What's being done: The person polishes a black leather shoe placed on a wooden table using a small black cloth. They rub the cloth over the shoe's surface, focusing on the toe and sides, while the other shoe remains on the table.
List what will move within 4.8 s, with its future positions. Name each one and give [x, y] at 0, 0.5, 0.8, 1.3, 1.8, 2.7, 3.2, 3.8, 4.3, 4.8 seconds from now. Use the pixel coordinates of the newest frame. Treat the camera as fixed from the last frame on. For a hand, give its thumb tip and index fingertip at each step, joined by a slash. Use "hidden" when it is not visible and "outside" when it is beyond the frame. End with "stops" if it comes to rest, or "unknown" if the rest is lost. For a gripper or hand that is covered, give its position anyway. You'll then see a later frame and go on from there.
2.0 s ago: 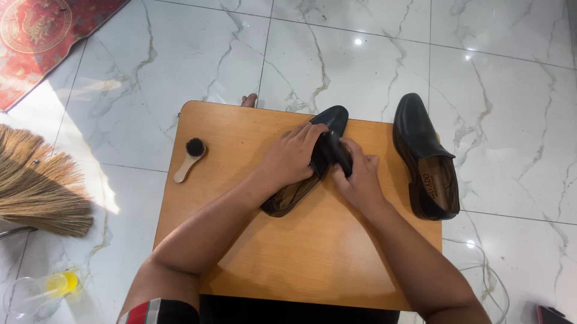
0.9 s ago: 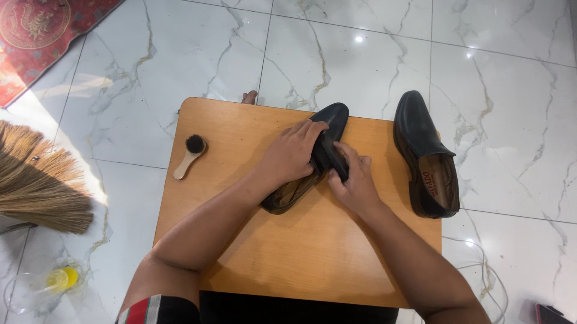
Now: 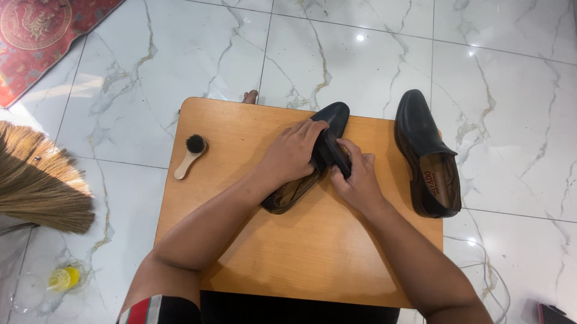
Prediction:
left hand: [311, 153]/[325, 123] [310, 155]/[324, 125] [310, 154]/[325, 124] [308, 154]/[325, 123] [307, 145]/[325, 124] stops
right hand: [336, 169]/[338, 139] [334, 172]/[336, 141] [334, 171]/[336, 141] [330, 178]/[333, 148] [334, 175]/[337, 142] [333, 176]/[332, 148] [333, 174]/[335, 144] [327, 178]/[330, 147] [332, 175]/[335, 143] [340, 167]/[344, 138]

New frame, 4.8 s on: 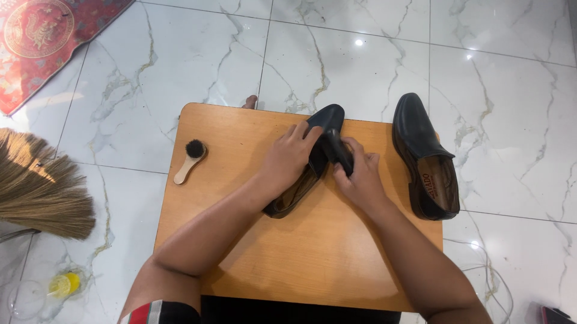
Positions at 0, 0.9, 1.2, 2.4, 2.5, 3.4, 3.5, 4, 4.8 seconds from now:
left hand: [303, 147]/[318, 131] [303, 159]/[319, 138] [308, 151]/[322, 142] [310, 163]/[325, 153] [310, 160]/[324, 151] [311, 171]/[326, 153] [312, 171]/[327, 153] [307, 163]/[328, 154] [307, 160]/[327, 153]

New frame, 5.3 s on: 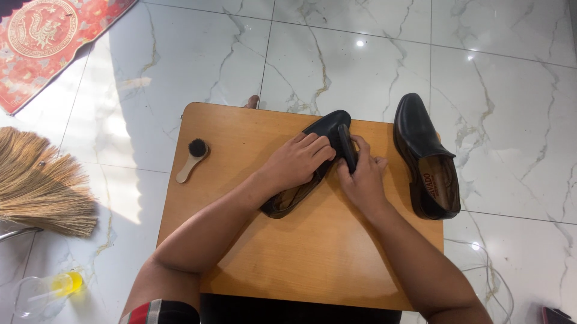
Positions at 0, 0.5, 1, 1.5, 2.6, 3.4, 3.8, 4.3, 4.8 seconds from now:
black shoe brush: [346, 148] [338, 158] [346, 149] [341, 152] [342, 151] [339, 157] [338, 155] [345, 147] [340, 154]
left hand: [316, 153]/[327, 154] [313, 157]/[328, 149] [321, 150]/[328, 151] [320, 147]/[325, 144] [323, 148]/[325, 149] [309, 166]/[325, 151] stops
right hand: [344, 160]/[351, 135] [334, 170]/[342, 146] [344, 161]/[350, 136] [339, 164]/[345, 139] [338, 163]/[345, 139] [334, 169]/[343, 144] [332, 169]/[342, 143] [341, 158]/[351, 135] [334, 166]/[345, 141]

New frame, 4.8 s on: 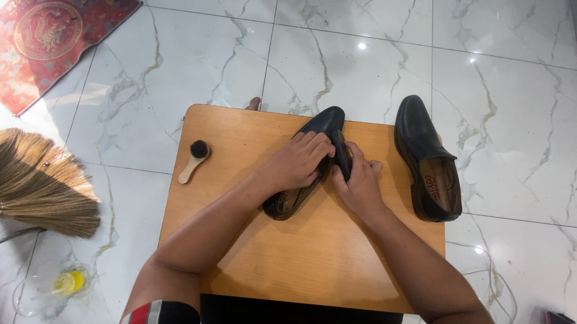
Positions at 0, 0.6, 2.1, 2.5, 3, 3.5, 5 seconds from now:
black shoe brush: [341, 155] [342, 153] [346, 154] [344, 151] [326, 167] [327, 159] [333, 152]
left hand: [312, 168]/[324, 154] [307, 157]/[322, 154] outside/[361, 311] [325, 190]/[335, 180] [301, 157]/[312, 139] stops
right hand: [335, 167]/[346, 142] [338, 163]/[347, 141] [346, 169]/[353, 143] [343, 172]/[348, 142] [332, 184]/[327, 149] [334, 181]/[333, 143] [339, 169]/[338, 134]

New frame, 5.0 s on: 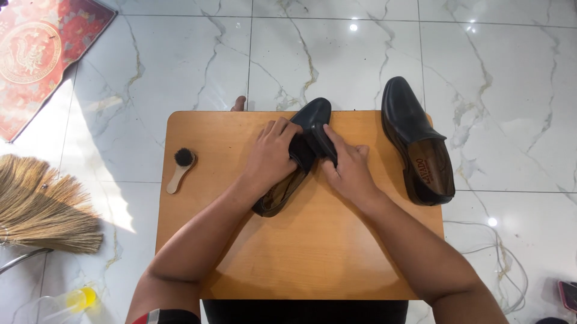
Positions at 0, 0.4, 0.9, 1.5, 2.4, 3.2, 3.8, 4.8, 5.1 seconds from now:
black shoe brush: [322, 144] [314, 154] [322, 144] [314, 151] [309, 163] [319, 147] [312, 160] stops
right hand: [330, 161]/[325, 125] [324, 176]/[318, 140] [326, 167]/[321, 131] [326, 172]/[320, 137] [317, 183]/[311, 147] [324, 169]/[319, 131] [320, 178]/[313, 141] [322, 177]/[315, 140] [319, 179]/[310, 143]

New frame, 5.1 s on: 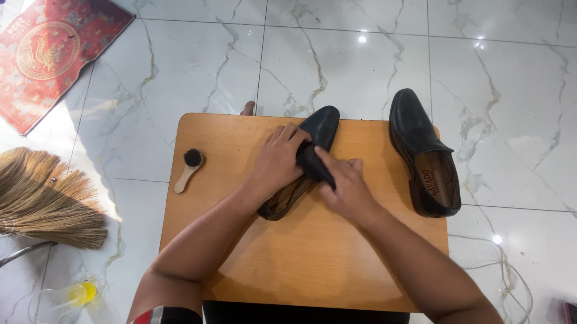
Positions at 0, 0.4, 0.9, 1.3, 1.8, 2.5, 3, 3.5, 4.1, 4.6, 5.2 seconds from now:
black shoe brush: [316, 166] [328, 154] [315, 170] [318, 166] [321, 159] [318, 163] [321, 160] [317, 164] [322, 156] [316, 166] [314, 170]
right hand: [324, 184]/[317, 148] [336, 172]/[330, 134] [324, 190]/[316, 153] [325, 187]/[317, 153] [330, 179]/[324, 141] [327, 183]/[319, 146] [329, 179]/[321, 140] [324, 184]/[316, 146] [329, 174]/[323, 137] [326, 184]/[317, 148] [323, 189]/[316, 153]

